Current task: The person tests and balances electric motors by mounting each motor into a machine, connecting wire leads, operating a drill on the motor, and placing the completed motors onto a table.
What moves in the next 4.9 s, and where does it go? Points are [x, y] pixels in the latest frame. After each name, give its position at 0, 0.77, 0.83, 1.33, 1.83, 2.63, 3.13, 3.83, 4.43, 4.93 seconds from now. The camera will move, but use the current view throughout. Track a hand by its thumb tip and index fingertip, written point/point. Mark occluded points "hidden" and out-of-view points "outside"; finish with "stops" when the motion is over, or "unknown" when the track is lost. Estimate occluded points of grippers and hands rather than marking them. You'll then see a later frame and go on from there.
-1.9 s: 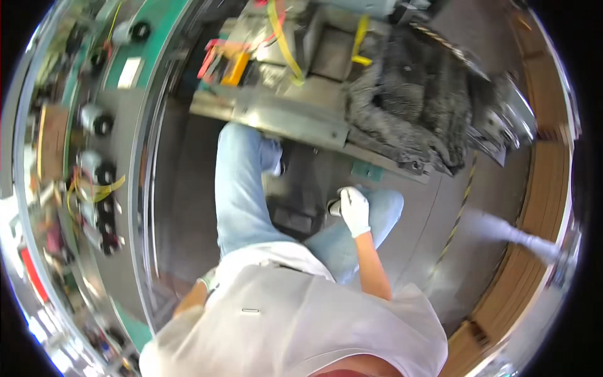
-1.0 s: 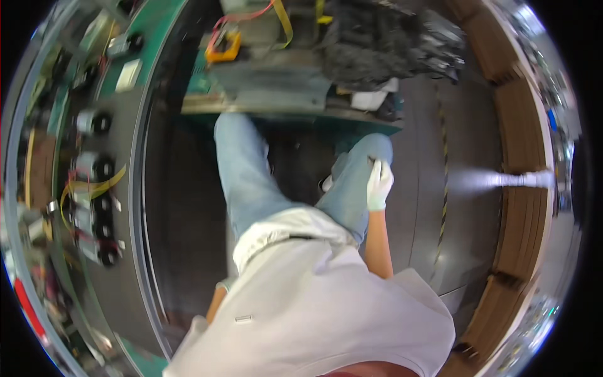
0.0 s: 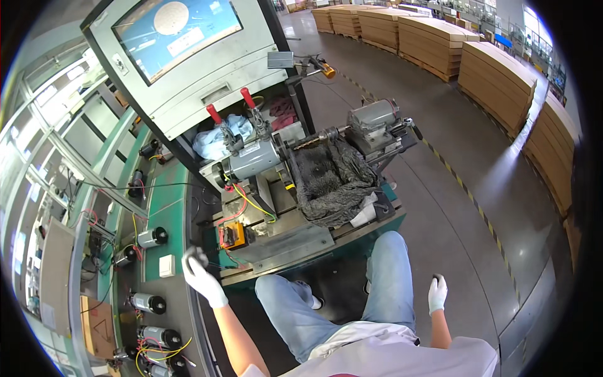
left hand: [189, 256]/[194, 249] [195, 166]/[200, 156] [194, 169]/[196, 159] [178, 267]/[164, 267] [195, 186]/[195, 179] [206, 170]/[205, 161] unknown
right hand: [435, 280]/[435, 276] [432, 237]/[430, 231] [433, 237]/[430, 231] [435, 241]/[432, 235] [419, 233]/[414, 227] [411, 221]/[407, 215] [411, 224]/[406, 218] [409, 231]/[404, 226] [421, 209]/[416, 203] [438, 157]/[433, 150]

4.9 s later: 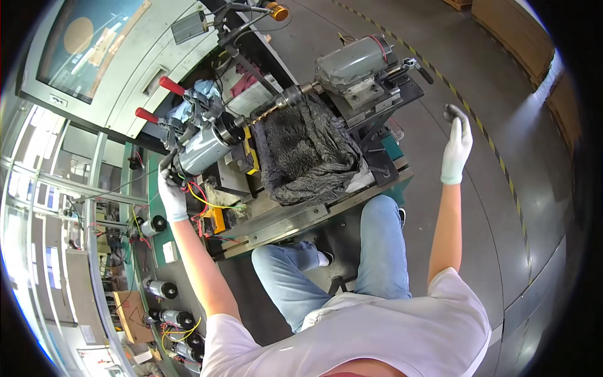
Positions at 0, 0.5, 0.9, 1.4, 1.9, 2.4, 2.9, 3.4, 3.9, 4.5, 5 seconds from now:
black-handled drill feed lever: [424, 74] [423, 75] [440, 57] [424, 34] [418, 31] [420, 31] [420, 25] [420, 77] stops
grey sliding drill unit: [353, 61] [353, 61] [354, 61] [322, 65] [339, 62] [341, 63] [338, 64] [350, 67] stops
left hand: [163, 168]/[170, 154] [164, 158]/[175, 150] [169, 153]/[179, 146] [173, 155]/[183, 149] [167, 156]/[177, 151] [169, 156]/[178, 152] [168, 155]/[176, 151] [161, 222]/[151, 224] [178, 248]/[166, 246] [294, 321]/[294, 317] [337, 347]/[340, 347]
right hand: [454, 118]/[448, 107] [428, 58]/[427, 60] [454, 49]/[446, 48] [434, 3]/[431, 11] outside/[430, 8] [441, 8]/[435, 12] [428, 1]/[418, 4] [476, 121]/[475, 112] [436, 204]/[431, 193] [334, 256]/[328, 254] [340, 249]/[336, 250]

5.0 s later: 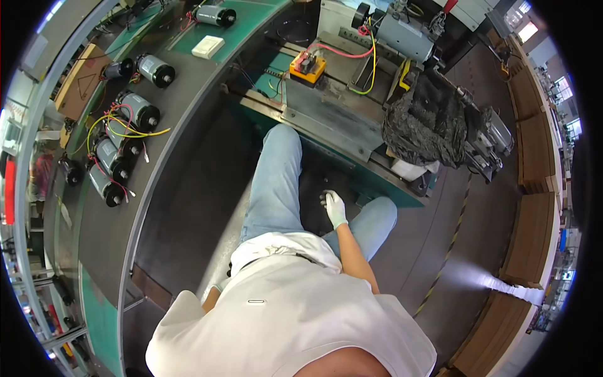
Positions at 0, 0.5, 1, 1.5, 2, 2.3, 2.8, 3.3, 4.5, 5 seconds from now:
black jacket: hidden [213, 269] [181, 210] [286, 213] [302, 203] stops
left hand: [235, 271]/[235, 273] [206, 274]/[194, 266] [154, 219]/[146, 191] [278, 201]/[280, 176] [273, 126]/[275, 110] [216, 72]/[207, 55] [216, 66]/[205, 50] [217, 68]/[205, 51] [354, 11]/[349, 2] [347, 5]/[352, 11]
right hand: [328, 195]/[323, 193] [327, 197]/[322, 195] [341, 188]/[335, 185] [383, 183]/[378, 173] [405, 250]/[404, 240] [413, 247]/[413, 239] [413, 243]/[413, 237] [420, 228]/[419, 222] [427, 231]/[426, 223] [419, 233]/[419, 226]

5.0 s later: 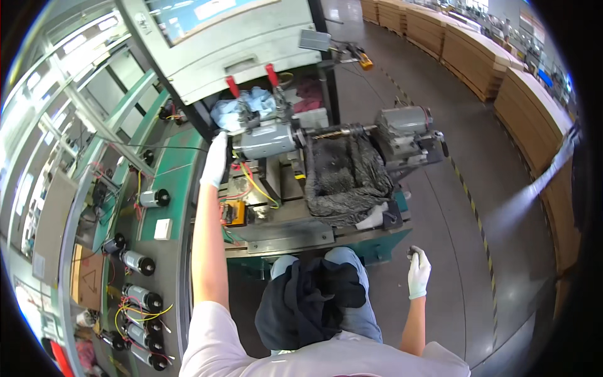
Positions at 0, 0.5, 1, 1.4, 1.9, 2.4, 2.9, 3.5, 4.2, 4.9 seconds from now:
black-handled drill feed lever: [445, 148] [445, 148] [441, 147] [457, 119] [450, 109] [449, 115] hidden hidden hidden hidden
left hand: [221, 136]/[231, 135] [208, 134]/[219, 138] [212, 132]/[223, 137] [205, 137]/[215, 137] [207, 133]/[217, 136] [201, 144]/[208, 143] [168, 230]/[161, 224] [192, 353]/[189, 347] outside outside
right hand: [416, 253]/[413, 248] [450, 208]/[446, 200] [450, 152]/[443, 152] [470, 113]/[465, 109] [463, 92]/[461, 90] [457, 100]/[452, 93] [446, 251]/[442, 250] [260, 266]/[251, 261] [143, 259]/[140, 237] [145, 275]/[145, 256]

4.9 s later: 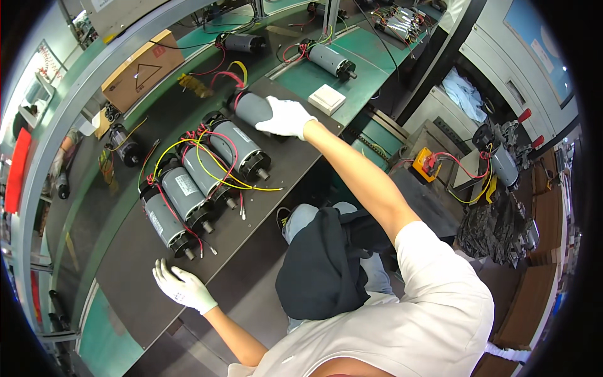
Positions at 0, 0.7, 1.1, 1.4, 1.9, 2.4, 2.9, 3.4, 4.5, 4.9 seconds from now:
grey electric motor with black end caps: [254, 110] [252, 128] stops
grey electric motor with black end caps: [242, 43] [242, 43] [244, 40] [248, 54] [282, 104] [290, 111] stops
left hand: [173, 268]/[164, 261] [175, 267]/[164, 263] [178, 267]/[164, 266] [175, 264]/[167, 259] [176, 266]/[171, 262] [233, 227]/[235, 211] [344, 196]/[349, 180] [337, 114]/[337, 89] [419, 173]/[426, 162] [423, 168]/[431, 162]
right hand: [261, 124]/[274, 103] [271, 57]/[271, 44] [270, 50]/[273, 50] [265, 78]/[270, 78] [295, 133]/[306, 138] [405, 242]/[404, 243] [448, 307]/[444, 306] [465, 291]/[464, 291] [426, 156]/[427, 157] [447, 141]/[448, 142]

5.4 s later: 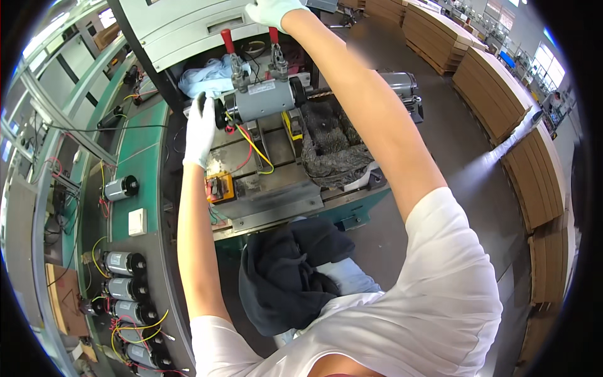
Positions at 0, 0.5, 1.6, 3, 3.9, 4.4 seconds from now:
grey electric motor with red and yellow leads: [264, 99] [264, 99] [269, 96] [83, 206] [84, 253] [75, 252]
red-handled toggle clamp: [233, 55] [220, 64] [229, 56] stops
left hand: [208, 103]/[204, 96] [205, 101]/[210, 101] [252, 105]/[250, 72] [99, 208]/[73, 201] [71, 250]/[66, 250] [108, 252]/[107, 251]
right hand: [246, 7]/[255, 10] [215, 23]/[223, 27] [297, 86]/[302, 87] [376, 177]/[371, 179] [307, 219]/[306, 221] [186, 253]/[189, 251]

